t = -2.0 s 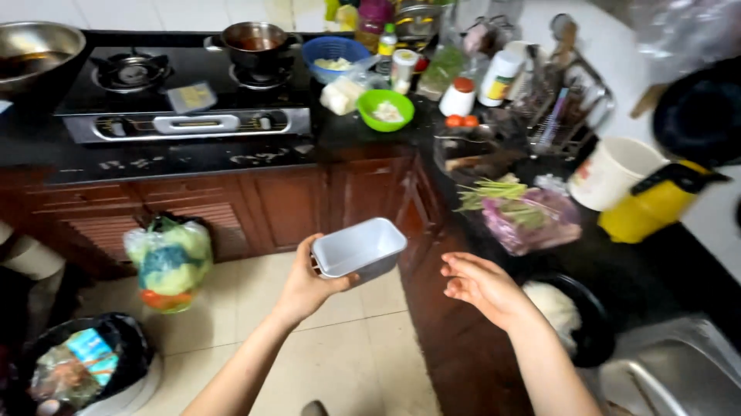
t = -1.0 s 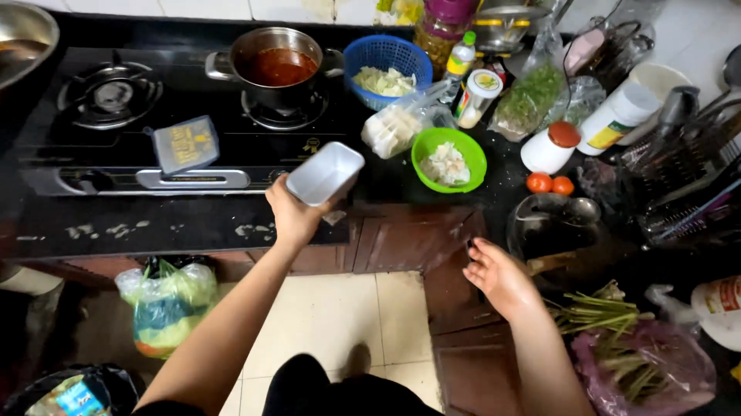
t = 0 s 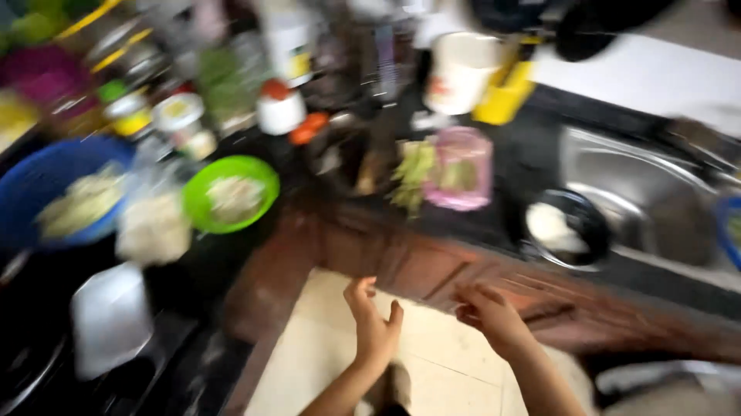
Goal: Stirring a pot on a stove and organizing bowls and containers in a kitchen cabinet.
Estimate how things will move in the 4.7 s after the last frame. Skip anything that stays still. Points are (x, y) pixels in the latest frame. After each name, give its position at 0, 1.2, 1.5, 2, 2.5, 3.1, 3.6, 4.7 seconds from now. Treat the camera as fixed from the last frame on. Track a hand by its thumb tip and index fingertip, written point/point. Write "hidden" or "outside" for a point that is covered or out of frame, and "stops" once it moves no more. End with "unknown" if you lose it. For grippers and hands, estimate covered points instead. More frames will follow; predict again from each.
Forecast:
left hand: (394, 302)/(371, 278) outside outside outside outside outside outside outside
right hand: (469, 287)/(459, 288) outside outside outside outside outside outside outside

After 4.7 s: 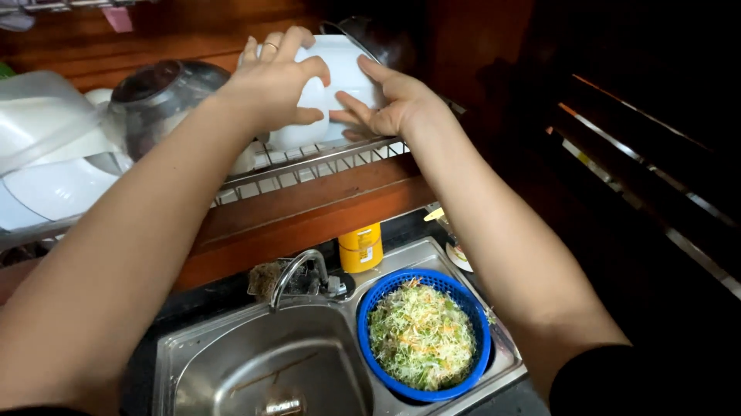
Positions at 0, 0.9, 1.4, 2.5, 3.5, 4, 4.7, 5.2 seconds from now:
stainless steel bowl: (168, 106) (168, 106) (168, 106) (158, 90) (61, 93) outside (67, 119) (68, 107)
white bowl with pink flowers: (292, 102) (296, 98) (270, 66) (294, 85) (232, 94) stops
white shallow dish: (345, 75) (333, 42) (338, 83) hidden (321, 118) stops
cream ceramic cup: hidden hidden hidden (200, 162) (158, 155) (174, 77) (216, 124) (244, 155)
white squarish bowl: hidden hidden hidden hidden (53, 195) (53, 195) (53, 195) (46, 179)
left hand: (314, 122)/(323, 83) (311, 137)/(293, 45) (293, 151)/(302, 40) (185, 141)/(121, 41) outside outside outside outside
right hand: (363, 56)/(350, 82) (363, 27)/(349, 34) (370, 53)/(365, 65) (295, 45)/(338, 39) (165, 197)/(195, 87) (164, 80)/(206, 16) (202, 179)/(182, 153) (185, 169)/(140, 126)

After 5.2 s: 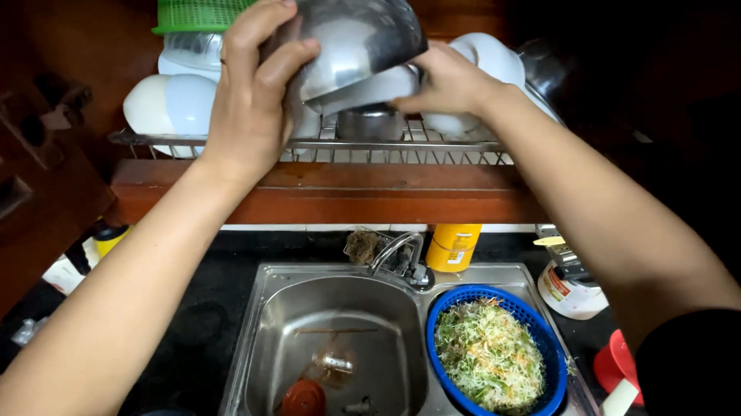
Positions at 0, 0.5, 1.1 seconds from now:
white squarish bowl: (370, 90) (340, 82) hidden
left hand: (299, 68)/(308, 49) (303, 60)/(324, 32) (301, 75)/(332, 35)
right hand: (395, 120)/(376, 72) (409, 113)/(377, 74) (412, 109)/(385, 86)

